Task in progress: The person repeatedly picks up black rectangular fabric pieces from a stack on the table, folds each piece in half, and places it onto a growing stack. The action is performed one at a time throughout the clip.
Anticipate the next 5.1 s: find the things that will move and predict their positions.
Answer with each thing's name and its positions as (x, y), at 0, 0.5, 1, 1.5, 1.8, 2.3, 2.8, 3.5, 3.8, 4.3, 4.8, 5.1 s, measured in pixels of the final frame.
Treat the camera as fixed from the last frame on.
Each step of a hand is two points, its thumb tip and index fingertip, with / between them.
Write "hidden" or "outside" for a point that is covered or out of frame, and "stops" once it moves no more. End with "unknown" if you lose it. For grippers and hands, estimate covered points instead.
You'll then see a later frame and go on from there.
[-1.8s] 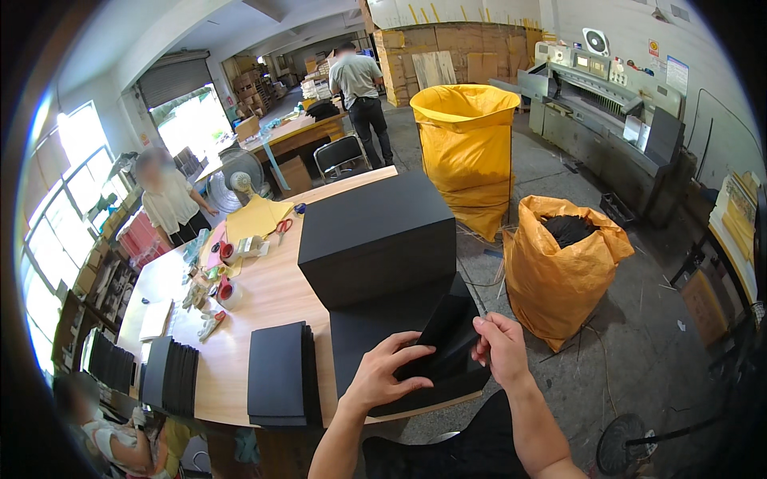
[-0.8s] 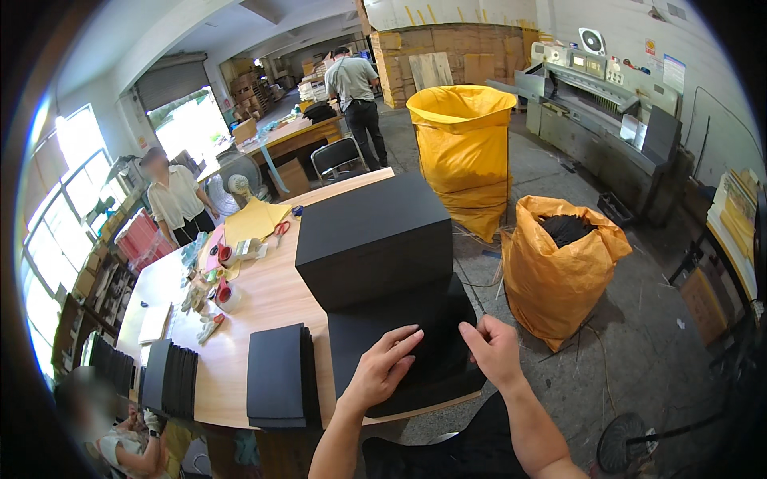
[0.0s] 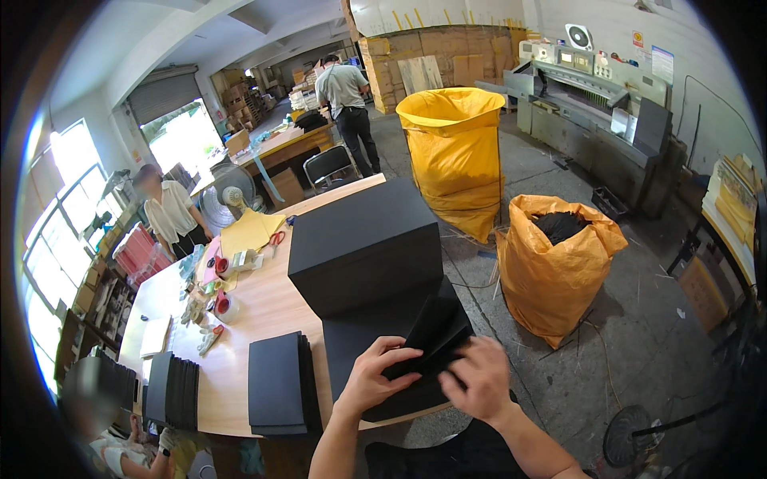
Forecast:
bunch of black sheets: (395, 332) (397, 342) (415, 369) (263, 383) (279, 382) (276, 383) stops
bunch of black sheets: hidden hidden hidden (397, 348) (397, 348) (397, 348) (397, 348) (392, 334) stops
left hand: (418, 377)/(421, 352) (330, 403)/(337, 387) (363, 417)/(375, 408) (271, 431)/(268, 417) (281, 418)/(284, 413) (273, 418)/(281, 413) (372, 371)/(373, 369) (421, 379)/(416, 358) (417, 381)/(416, 354) (421, 382)/(416, 356) (420, 376)/(420, 355) (417, 372)/(419, 351)
right hand: (445, 375)/(454, 367) (429, 394)/(428, 376) (434, 393)/(432, 369) (437, 389)/(429, 365) (438, 389)/(431, 364) (437, 389)/(428, 365) (485, 353)/(498, 359) (456, 321)/(469, 342) (457, 319)/(468, 344) stops

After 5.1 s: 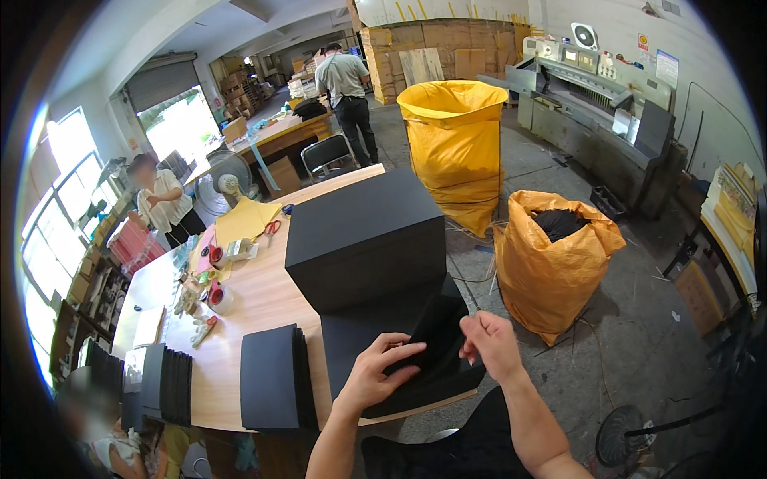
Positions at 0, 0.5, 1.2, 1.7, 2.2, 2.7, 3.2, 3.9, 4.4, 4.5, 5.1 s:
bunch of black sheets: (393, 329) (395, 331) (400, 343) (418, 362) (262, 374) stops
left hand: (419, 370)/(421, 349) (422, 378)/(424, 351) (323, 403)/(331, 389) (367, 412)/(379, 406) (265, 428)/(263, 413) (265, 408)/(277, 405) (412, 366)/(413, 358) (422, 382)/(417, 358) (410, 366)/(414, 347) (411, 370)/(417, 349) (421, 377)/(421, 350)
right hand: (460, 322)/(468, 343) (471, 325)/(481, 341) (427, 402)/(426, 376) (437, 388)/(436, 370) (434, 389)/(430, 367) (434, 391)/(431, 366) (479, 357)/(499, 361) (460, 317)/(470, 339) stops

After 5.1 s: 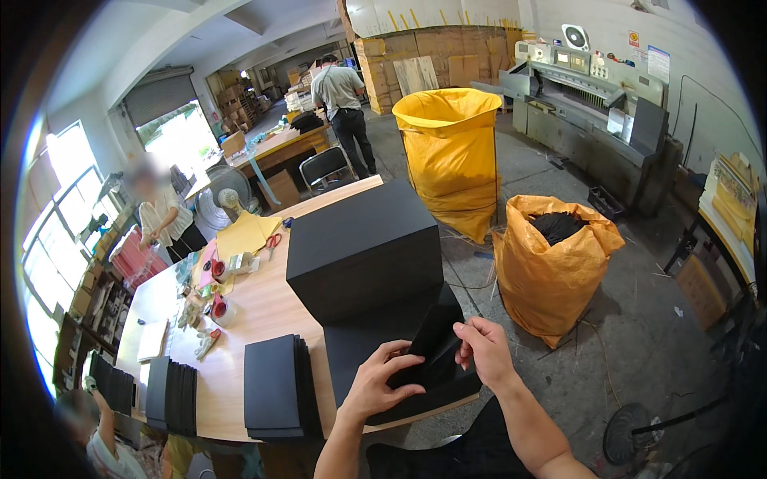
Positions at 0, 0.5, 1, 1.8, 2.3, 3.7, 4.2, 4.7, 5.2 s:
bunch of black sheets: (393, 336) (396, 336) (399, 337) (417, 368) (317, 396) (269, 384) stops
left hand: (422, 382)/(421, 356) (420, 377)/(424, 358) (422, 386)/(422, 359) (357, 432)/(351, 430) (293, 448)/(290, 431) (411, 374)/(411, 370) (420, 375)/(415, 360) (422, 385)/(417, 359) (427, 389)/(421, 362)
right hand: (456, 324)/(466, 345) (457, 327)/(464, 346) (454, 369)/(464, 365) (433, 401)/(430, 379) (432, 396)/(431, 373) (484, 359)/(499, 365) (457, 326)/(468, 345) stops

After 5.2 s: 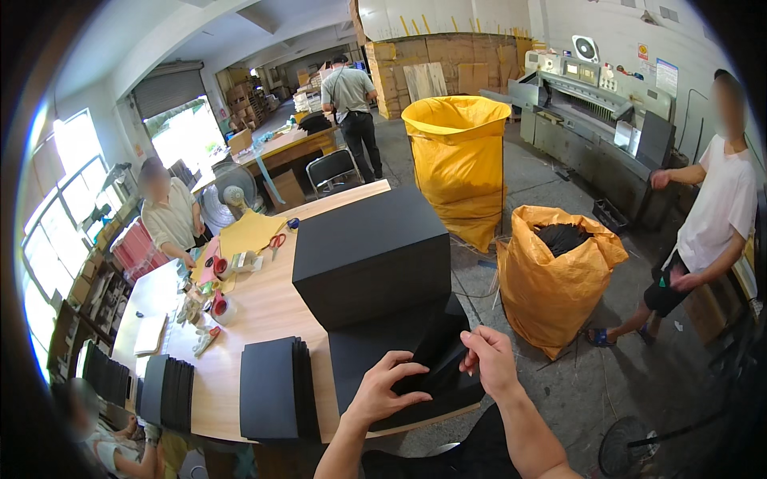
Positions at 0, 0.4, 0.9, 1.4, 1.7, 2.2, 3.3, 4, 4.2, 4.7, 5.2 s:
bunch of black sheets: (399, 344) (399, 341) (401, 343) (407, 346) (411, 348) (426, 365) (240, 384) (270, 383) stops
left hand: (430, 398)/(425, 371) (420, 379)/(422, 356) (424, 385)/(425, 361) (426, 393)/(426, 367) (426, 396)/(430, 370) (344, 419)/(340, 406) (257, 437)/(256, 422) (264, 414)/(274, 408) (266, 421)/(275, 430) (404, 381)/(403, 374) (417, 376)/(417, 372)
right hand: (463, 332)/(472, 354) (460, 337)/(468, 357) (461, 342)/(470, 360) (468, 340)/(475, 361) (441, 401)/(444, 386) (428, 404)/(428, 385) (437, 406)/(436, 380) (448, 394)/(455, 365) (472, 370)/(475, 357) (473, 370)/(477, 362) (468, 355)/(488, 366)

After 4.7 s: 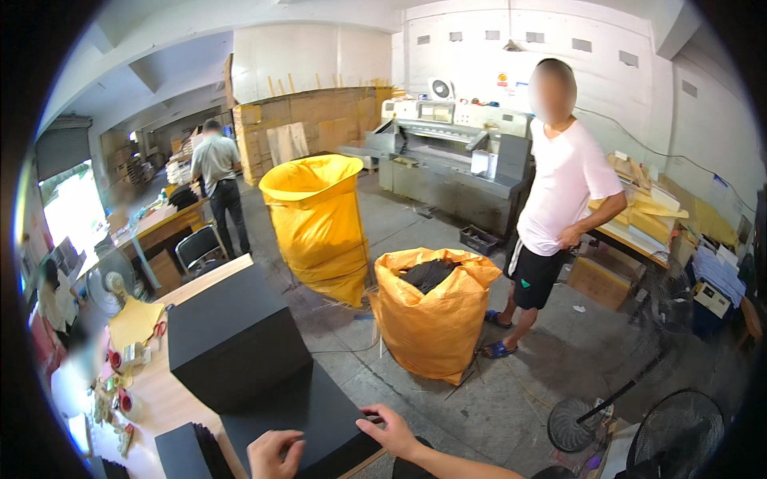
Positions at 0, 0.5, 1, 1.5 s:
bunch of black sheets: (294, 419) (280, 416) stops
left hand: (296, 445)/(293, 438) (305, 438)/(304, 434) (322, 453)/(310, 432) (317, 448)/(306, 429)
right hand: (359, 421)/(362, 413) (342, 410)/(366, 415) (328, 395)/(345, 409) (329, 392)/(348, 412)

